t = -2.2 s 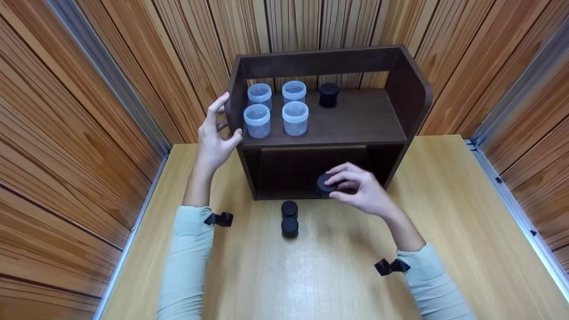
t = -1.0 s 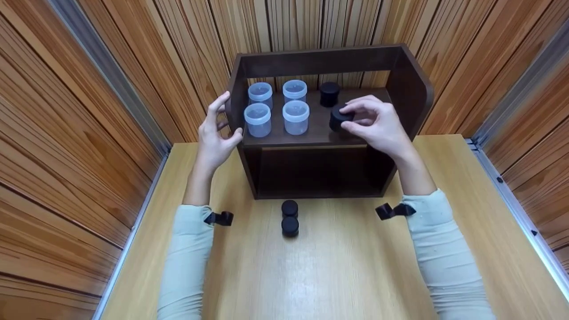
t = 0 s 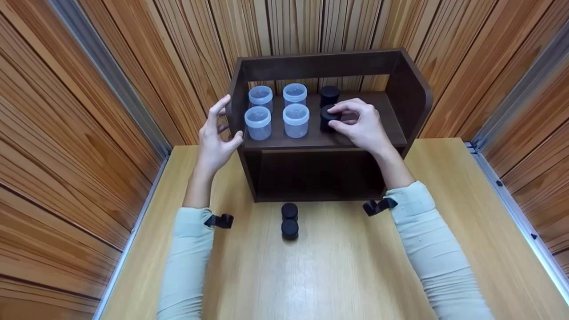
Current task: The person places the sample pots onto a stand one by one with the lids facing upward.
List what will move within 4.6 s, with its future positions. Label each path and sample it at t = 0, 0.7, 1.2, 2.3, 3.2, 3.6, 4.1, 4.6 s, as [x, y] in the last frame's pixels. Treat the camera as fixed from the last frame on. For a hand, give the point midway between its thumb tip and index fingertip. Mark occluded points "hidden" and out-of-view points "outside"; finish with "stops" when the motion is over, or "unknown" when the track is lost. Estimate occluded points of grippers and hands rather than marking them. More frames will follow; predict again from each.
right hand: [334, 118] [336, 119] [340, 116] [359, 146] [347, 184] [324, 200] [304, 201] [299, 209]

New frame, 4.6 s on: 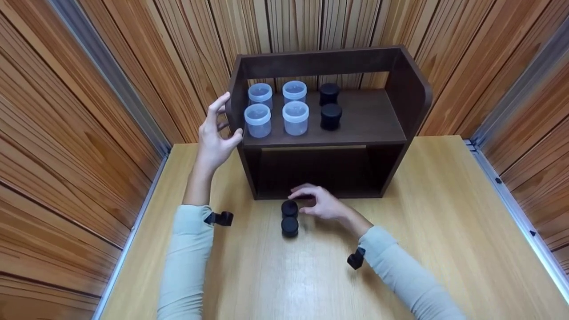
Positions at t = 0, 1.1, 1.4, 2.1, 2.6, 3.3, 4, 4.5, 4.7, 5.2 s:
small black sample pot: [289, 209] [291, 210] [294, 208] [310, 194] [339, 178] [365, 134] [366, 100] stops
right hand: [299, 206] [296, 215] [298, 212] [314, 198] [345, 183] [371, 137] [368, 98] [365, 93] stops

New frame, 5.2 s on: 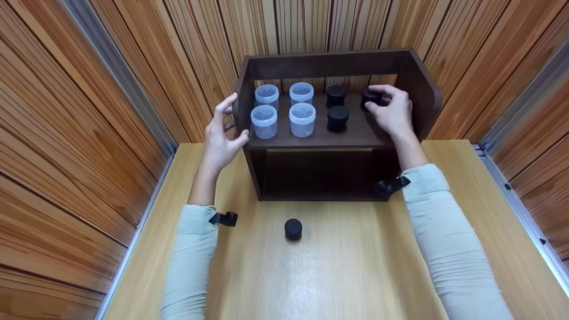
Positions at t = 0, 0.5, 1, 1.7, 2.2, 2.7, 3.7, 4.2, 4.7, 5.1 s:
small black sample pot: [293, 229] [293, 229] [293, 229] [293, 229] [293, 229] [293, 229] [292, 230] [295, 226] [305, 215] [323, 202]
right hand: [371, 97] [374, 99] [377, 122] [352, 179] [319, 209] [304, 225] [295, 235] [296, 231] [307, 220] [325, 207]

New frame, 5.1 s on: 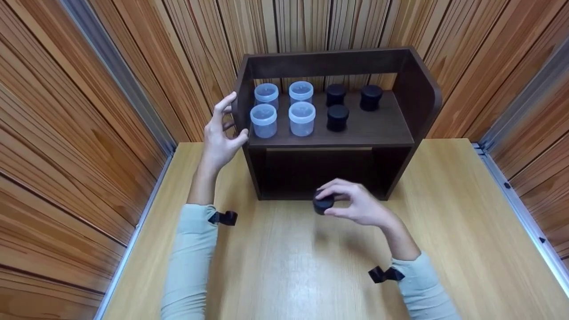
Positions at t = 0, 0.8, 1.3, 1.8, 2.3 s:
small black sample pot: [323, 202] [371, 148] [377, 117] stops
right hand: [324, 206] [375, 150] [375, 113] stops

